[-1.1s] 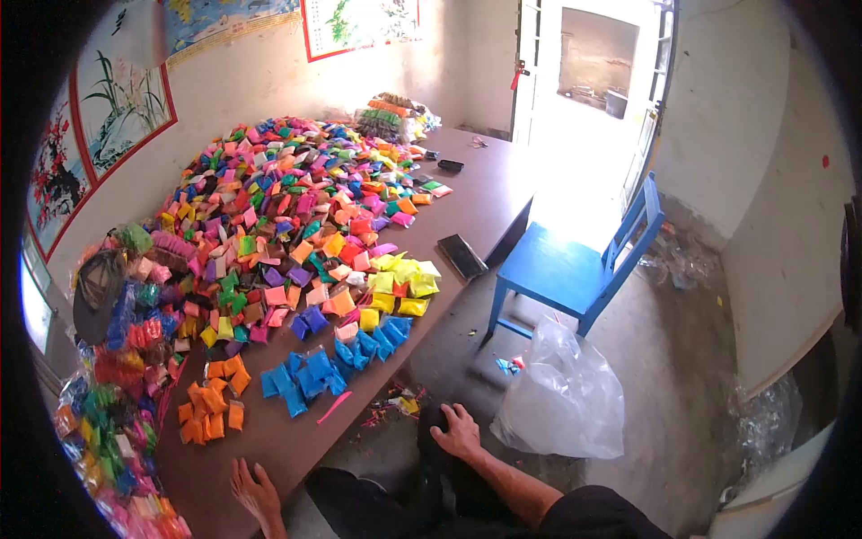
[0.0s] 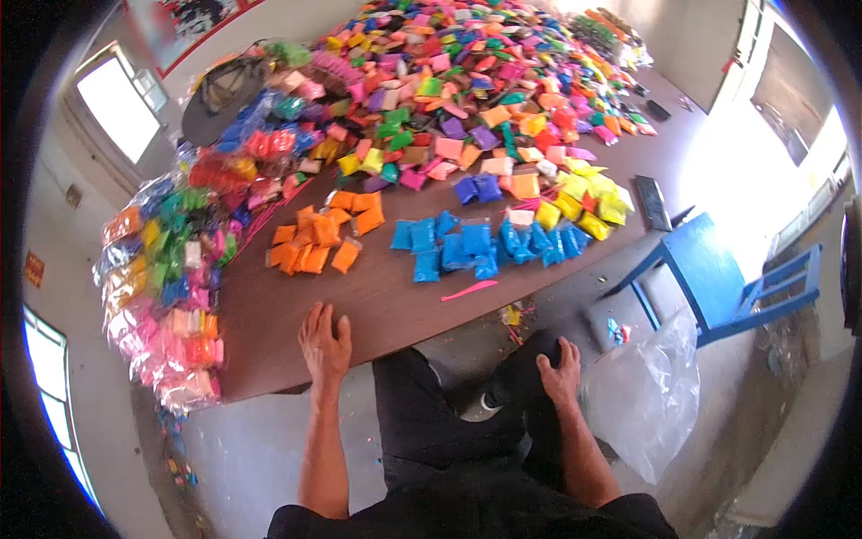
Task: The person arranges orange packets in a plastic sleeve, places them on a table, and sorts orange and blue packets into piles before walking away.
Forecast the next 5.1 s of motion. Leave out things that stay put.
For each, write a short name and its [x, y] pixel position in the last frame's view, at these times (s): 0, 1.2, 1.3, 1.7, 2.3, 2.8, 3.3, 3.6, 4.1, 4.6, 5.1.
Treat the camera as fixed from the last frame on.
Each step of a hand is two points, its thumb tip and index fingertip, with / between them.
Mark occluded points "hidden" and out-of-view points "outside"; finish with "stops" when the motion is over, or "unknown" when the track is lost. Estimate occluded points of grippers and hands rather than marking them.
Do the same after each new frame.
left hand: [342, 321]/[327, 307] [341, 320]/[326, 307] [341, 321]/[326, 307] [341, 321]/[326, 308] [340, 320]/[326, 307] [341, 321]/[326, 308] [340, 321]/[327, 307] [340, 320]/[327, 306] [343, 318]/[326, 304] [490, 388]/[484, 377] [509, 355]/[487, 356]
right hand: [542, 358]/[563, 339] [541, 357]/[561, 338] [541, 358]/[562, 338] [541, 358]/[561, 339] [542, 357]/[561, 339] [542, 358]/[561, 339] [574, 366]/[594, 351] [580, 373]/[598, 360] [578, 366]/[592, 360] [627, 446]/[626, 439] [660, 433]/[646, 454]

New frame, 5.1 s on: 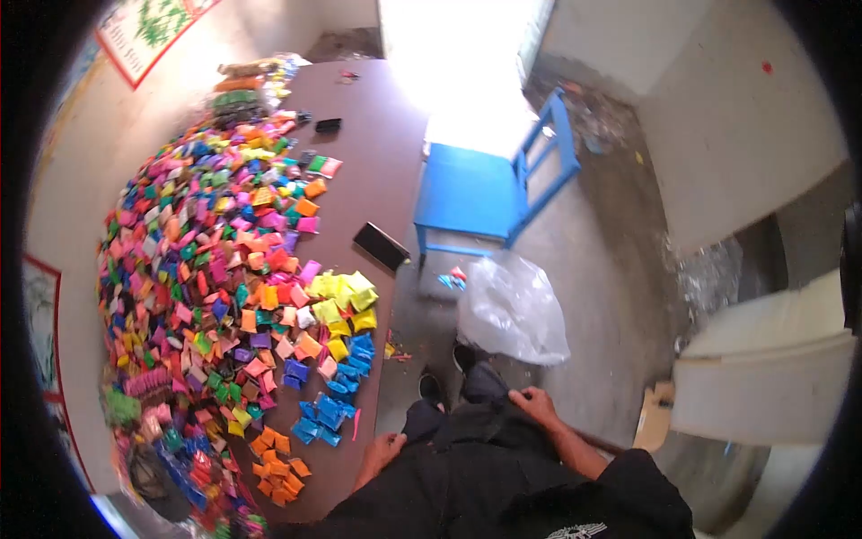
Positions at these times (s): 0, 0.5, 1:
left hand: [404, 438]/[398, 439] [414, 421]/[405, 420] [471, 389]/[460, 385]
right hand: [510, 394]/[520, 396] [560, 421]/[560, 423] [620, 385]/[617, 387]

